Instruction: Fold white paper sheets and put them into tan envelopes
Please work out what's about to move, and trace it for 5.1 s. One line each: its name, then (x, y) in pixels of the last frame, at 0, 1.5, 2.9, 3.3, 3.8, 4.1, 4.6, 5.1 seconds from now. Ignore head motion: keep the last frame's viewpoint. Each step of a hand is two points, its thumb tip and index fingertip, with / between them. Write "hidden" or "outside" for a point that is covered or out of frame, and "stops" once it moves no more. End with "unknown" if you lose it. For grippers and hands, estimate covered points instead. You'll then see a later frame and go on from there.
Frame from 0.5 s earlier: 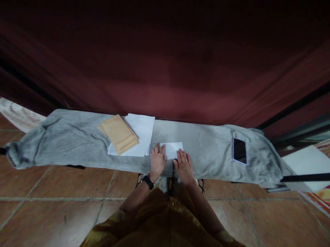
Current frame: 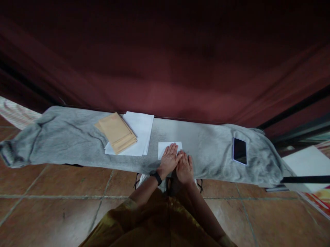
left hand: (180, 155)/(177, 147) (172, 158)/(172, 149) (182, 156)/(183, 147) (183, 155)/(183, 147) (180, 164)/(183, 156) (180, 172)/(181, 161) (172, 163)/(172, 153) (172, 152)/(169, 144)
right hand: (178, 163)/(177, 153) (179, 146)/(177, 142) (183, 165)/(179, 159) (184, 166)/(179, 161) (184, 165)/(180, 163) (186, 163)/(180, 161) (177, 156)/(177, 148) (177, 155)/(178, 146)

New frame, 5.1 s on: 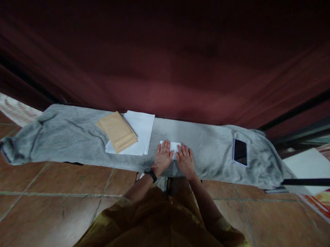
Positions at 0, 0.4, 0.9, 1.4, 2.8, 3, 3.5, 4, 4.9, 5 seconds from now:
folded white paper sheet: (171, 150) (171, 150) (171, 151) (171, 151) (171, 151) (171, 151) (171, 152) (180, 146) (172, 151) (172, 152)
left hand: (172, 152)/(170, 143) (165, 152)/(163, 143) (165, 153)/(163, 143) (165, 152)/(163, 143) (169, 152)/(166, 143) (164, 152)/(163, 144) (163, 148)/(161, 146) (167, 147)/(168, 145) (165, 156)/(168, 146) (168, 156)/(172, 147)
right hand: (177, 155)/(178, 146) (178, 154)/(180, 146) (169, 154)/(171, 146) (177, 158)/(180, 149) (180, 165)/(179, 157) (181, 165)/(179, 157) (180, 165)/(179, 157) (180, 155)/(177, 152) (180, 159)/(179, 151) (176, 160)/(175, 152)

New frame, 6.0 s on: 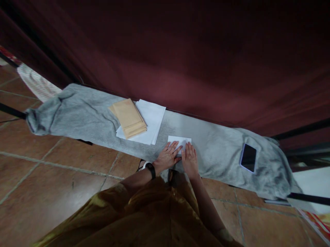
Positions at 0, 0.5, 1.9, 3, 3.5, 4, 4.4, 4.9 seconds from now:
left hand: (180, 159)/(181, 148) (176, 156)/(178, 146) (177, 148)/(177, 139) (185, 151)/(184, 142) (177, 147)/(176, 137) (175, 147)/(176, 137) (173, 146)/(171, 137) (182, 148)/(181, 140)

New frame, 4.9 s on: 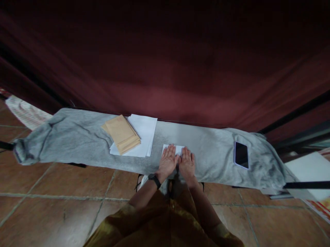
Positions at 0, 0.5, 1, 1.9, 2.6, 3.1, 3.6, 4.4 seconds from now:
tan envelope: (121, 132) (121, 132) (121, 132) (121, 132) (119, 133) (148, 153) (158, 170) (162, 177)
left hand: (177, 156)/(175, 147) (175, 156)/(172, 147) (169, 155)/(169, 147) (162, 156)/(161, 150) (128, 146)/(130, 146) (160, 173)/(163, 166) (158, 181)/(167, 159) (167, 189)/(170, 168)
right hand: (181, 158)/(183, 149) (180, 158)/(183, 149) (172, 154)/(174, 147) (178, 156)/(181, 148) (178, 156)/(181, 148) (163, 163)/(158, 159) (177, 170)/(171, 166) (186, 175)/(182, 174)

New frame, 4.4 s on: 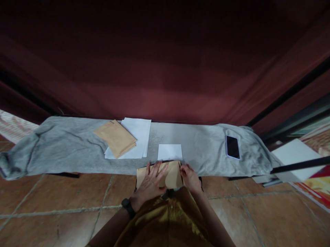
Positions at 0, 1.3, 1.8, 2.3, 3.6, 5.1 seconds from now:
folded white paper sheet: (170, 152) (170, 152) (170, 152) (169, 153) (176, 163) hidden
tan envelope: (159, 176) (164, 183) (159, 181) (149, 173) (147, 175) (155, 168)
left hand: (165, 187)/(167, 166) (160, 194)/(165, 172) (158, 191)/(163, 171) (149, 183)/(145, 165) (148, 184)/(144, 166) (156, 178)/(154, 160)

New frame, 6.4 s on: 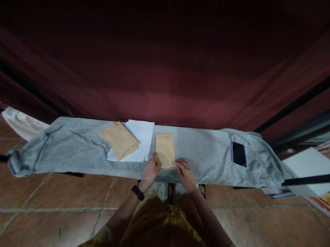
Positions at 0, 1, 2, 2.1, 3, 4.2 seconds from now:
left hand: (158, 162)/(158, 155) (172, 146)/(173, 139) (171, 167)/(175, 159) (171, 171)/(175, 161) (167, 170)/(171, 167) (167, 170)/(171, 167)
right hand: (179, 168)/(174, 164) (173, 172)/(168, 164) (177, 168)/(171, 166) (177, 168)/(172, 166) (168, 147)/(164, 140) (169, 161)/(164, 154)

